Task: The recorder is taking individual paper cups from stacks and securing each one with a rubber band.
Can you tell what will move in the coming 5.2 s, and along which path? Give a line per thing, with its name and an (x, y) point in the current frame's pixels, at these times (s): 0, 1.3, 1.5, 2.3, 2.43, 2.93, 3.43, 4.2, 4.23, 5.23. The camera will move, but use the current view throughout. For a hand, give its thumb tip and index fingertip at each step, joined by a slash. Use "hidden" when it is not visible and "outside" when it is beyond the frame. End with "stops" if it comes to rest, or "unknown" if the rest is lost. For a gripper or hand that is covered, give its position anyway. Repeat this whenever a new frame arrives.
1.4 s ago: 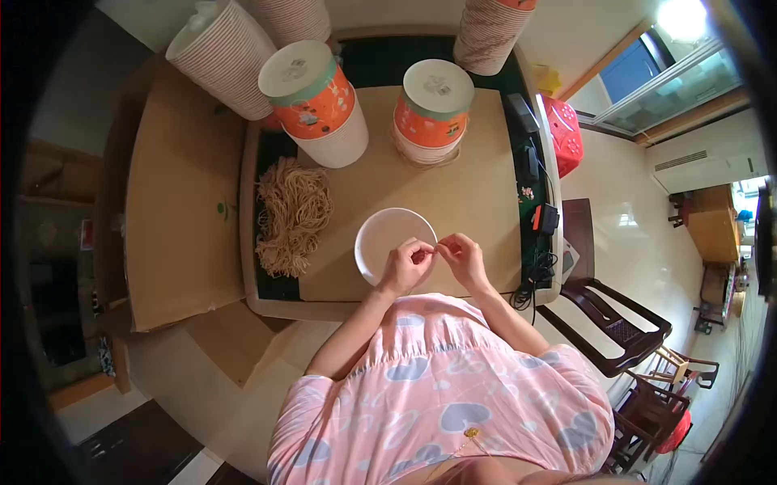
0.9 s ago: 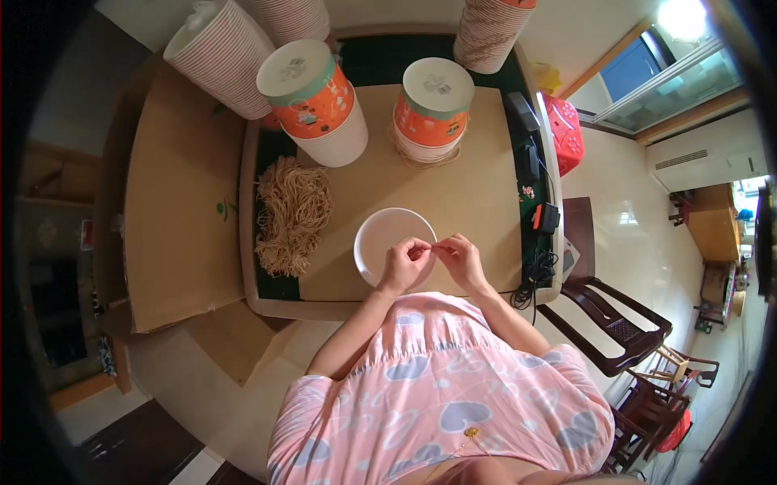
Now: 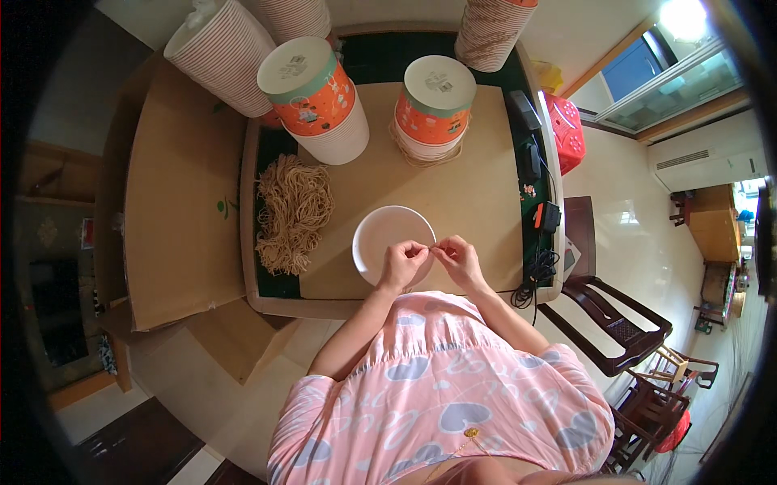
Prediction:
orange paper cup with white inside: (393, 246) (394, 247) (393, 247) (395, 245) (395, 245) (393, 245) (392, 246) (428, 225) (428, 225) (396, 213)
piece of tan string: (430, 249) (424, 249) (418, 247) (417, 248) (416, 249) (430, 252) (440, 264) (419, 202) (416, 205) (389, 228)
left hand: (426, 250)/(426, 251) (417, 251)/(416, 248) (417, 251)/(416, 243) (412, 246)/(413, 249) (411, 245)/(413, 248) (423, 255)/(427, 261) (444, 277)/(445, 285) (390, 234)/(400, 222) (389, 234)/(399, 220) (406, 253)/(404, 251)
right hand: (433, 249)/(435, 249) (433, 253)/(431, 250) (427, 252)/(426, 244) (424, 253)/(422, 252) (426, 253)/(424, 251) (433, 252)/(433, 247) (437, 251)/(437, 248) (426, 224)/(411, 212) (421, 245)/(405, 225) (476, 238)/(474, 207)

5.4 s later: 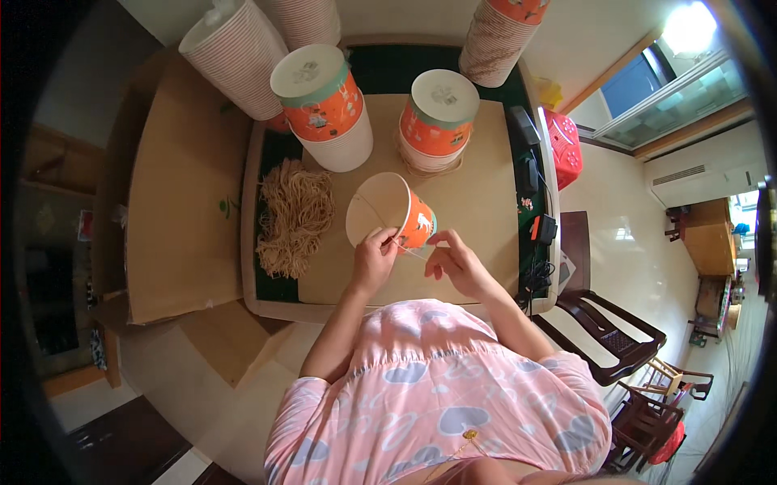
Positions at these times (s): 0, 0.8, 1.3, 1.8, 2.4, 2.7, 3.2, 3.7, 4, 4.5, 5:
orange paper cup with white inside: (391, 215) (393, 218) (393, 217) (393, 220) (399, 230) stops
piece of tan string: (382, 222) (385, 218) (388, 217) (403, 226) (432, 251) (429, 241) (435, 232) (435, 236) (432, 239) stops
left hand: (398, 241)/(398, 233) (404, 243)/(407, 231) (406, 245)/(412, 230) (418, 250)/(423, 238) (429, 249)/(430, 247) (426, 243)/(427, 239) (428, 243)/(428, 242) (428, 245)/(427, 243) (428, 243)/(428, 242) (422, 245)/(425, 241) (421, 239)/(423, 239)
right hand: (438, 255)/(430, 238) (422, 240)/(423, 237) (420, 241)/(420, 236) (429, 245)/(429, 241) (442, 251)/(443, 244) (434, 245)/(435, 240) (441, 228)/(441, 223) (441, 232)/(440, 229) (438, 235)/(440, 232) (438, 230)/(438, 230) (440, 238)/(439, 238)

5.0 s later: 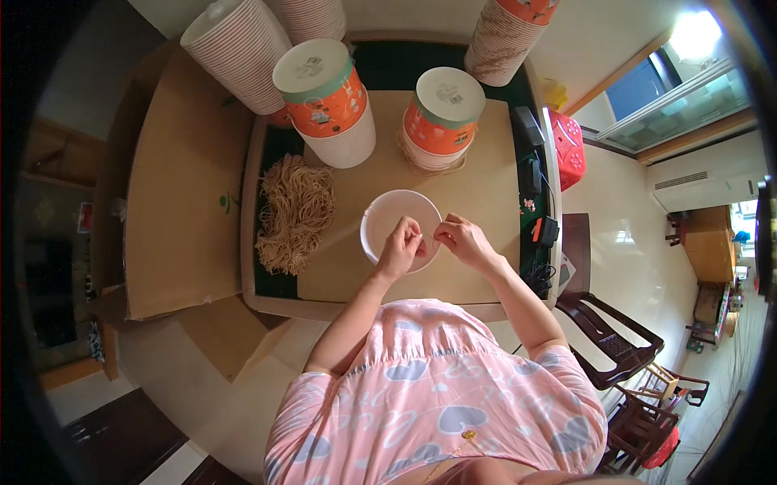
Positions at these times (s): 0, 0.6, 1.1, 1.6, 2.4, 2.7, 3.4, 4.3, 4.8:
right hand: (441, 237)/(440, 238) (439, 241)/(438, 239) (435, 248)/(432, 241) (436, 246)/(432, 240) (432, 248)/(433, 245) stops

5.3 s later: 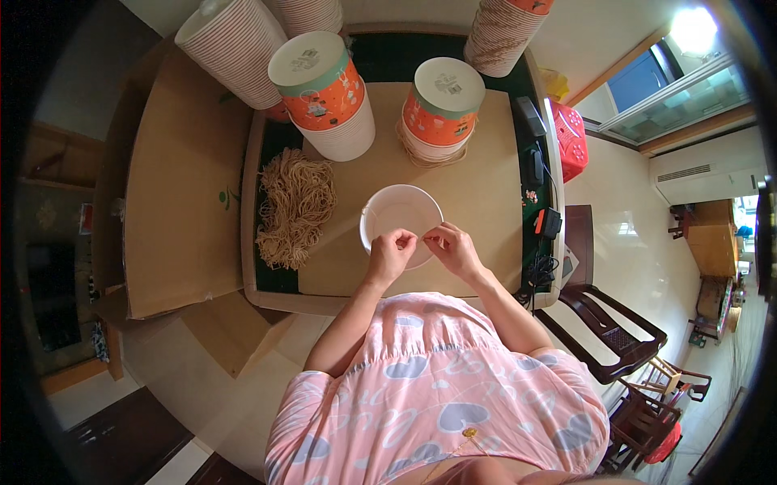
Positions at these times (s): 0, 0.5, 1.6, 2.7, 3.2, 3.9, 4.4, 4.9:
orange paper cup with white inside: (401, 226) (401, 225) (404, 226) (404, 231) (404, 254) (411, 273) (449, 73) (450, 83)
piece of tan string: (420, 238) (421, 237) (424, 244) (426, 245) (437, 245) hidden hidden hidden
left hand: (414, 239)/(414, 238) (417, 241)/(418, 236) (417, 246)/(415, 243) (422, 246)/(421, 248) (427, 251)/(427, 252) (378, 255)/(381, 261) (392, 92)/(387, 51) (409, 106)/(403, 76)
right hand: (429, 242)/(427, 238) (430, 243)/(428, 238) (431, 246)/(430, 242) (436, 244)/(436, 242) (444, 241)/(445, 237) (440, 243)/(437, 245) (519, 98)/(509, 63) (493, 106)/(489, 90)

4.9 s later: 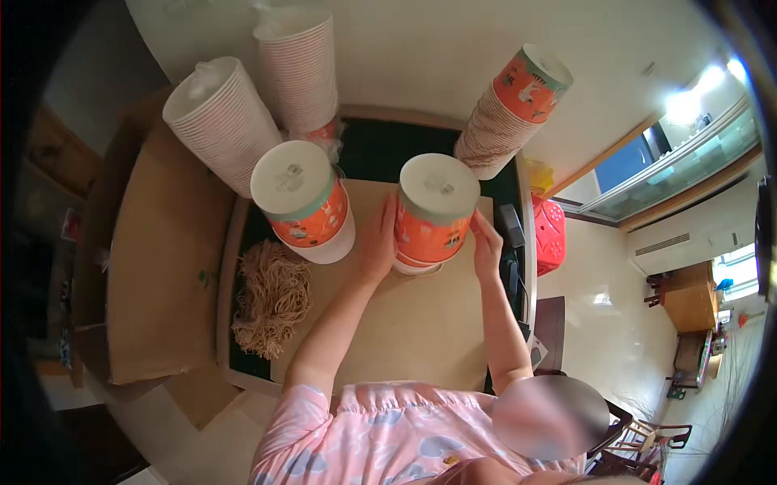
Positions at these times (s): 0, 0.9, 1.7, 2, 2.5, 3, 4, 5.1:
orange paper cup with white inside: (300, 194) (300, 194) (313, 197) (308, 192) (284, 149) (295, 295) (379, 335) (379, 335)
left hand: (390, 224)/(388, 194) (320, 322)/(315, 303) (279, 209)/(279, 213) (272, 208)/(276, 213) (262, 205)/(266, 205) (255, 272)/(257, 270) (260, 281)/(256, 280) (328, 401)/(325, 398)
right hand: (475, 225)/(473, 207) (447, 283)/(443, 278) (363, 205)/(360, 210) (358, 200)/(354, 205) (353, 194)/(350, 191) (373, 310)/(367, 304) (393, 390)/(387, 386) (404, 321)/(386, 327)

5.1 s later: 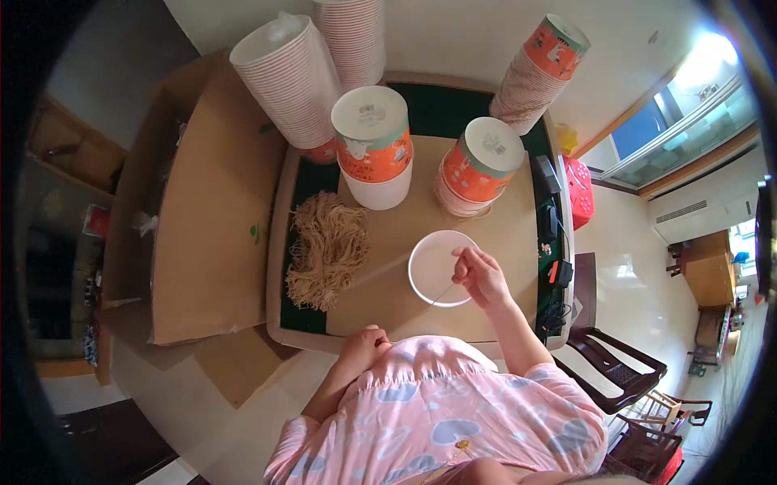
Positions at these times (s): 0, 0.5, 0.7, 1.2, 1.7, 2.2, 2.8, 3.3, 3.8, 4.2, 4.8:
orange paper cup with white inside: (444, 268) (444, 268) (444, 268) (444, 268) (441, 267) (419, 253) (421, 255) (415, 262) (418, 269) stops
piece of tan string: (437, 298) (460, 304) (479, 303) (462, 306) (470, 305) (470, 308) (471, 310) (469, 309) (467, 299) (466, 310) (465, 309)
left hand: (391, 345)/(387, 344) (440, 313)/(441, 303) (465, 304)/(468, 295) (454, 295)/(451, 302) (470, 289)/(466, 276) (436, 271)/(438, 254) (440, 275)/(442, 257) (442, 270)/(445, 260) (443, 266)/(445, 268) (442, 272)/(443, 269) (443, 276)/(432, 252)
right hand: (470, 248)/(455, 254) (478, 304)/(476, 262) (471, 310)/(467, 269) (466, 301)/(467, 298) (484, 285)/(482, 285) (452, 265)/(455, 258) (452, 266)/(454, 260) (453, 268)/(454, 261) (466, 271)/(465, 262) (453, 274)/(449, 255) (455, 274)/(452, 254)

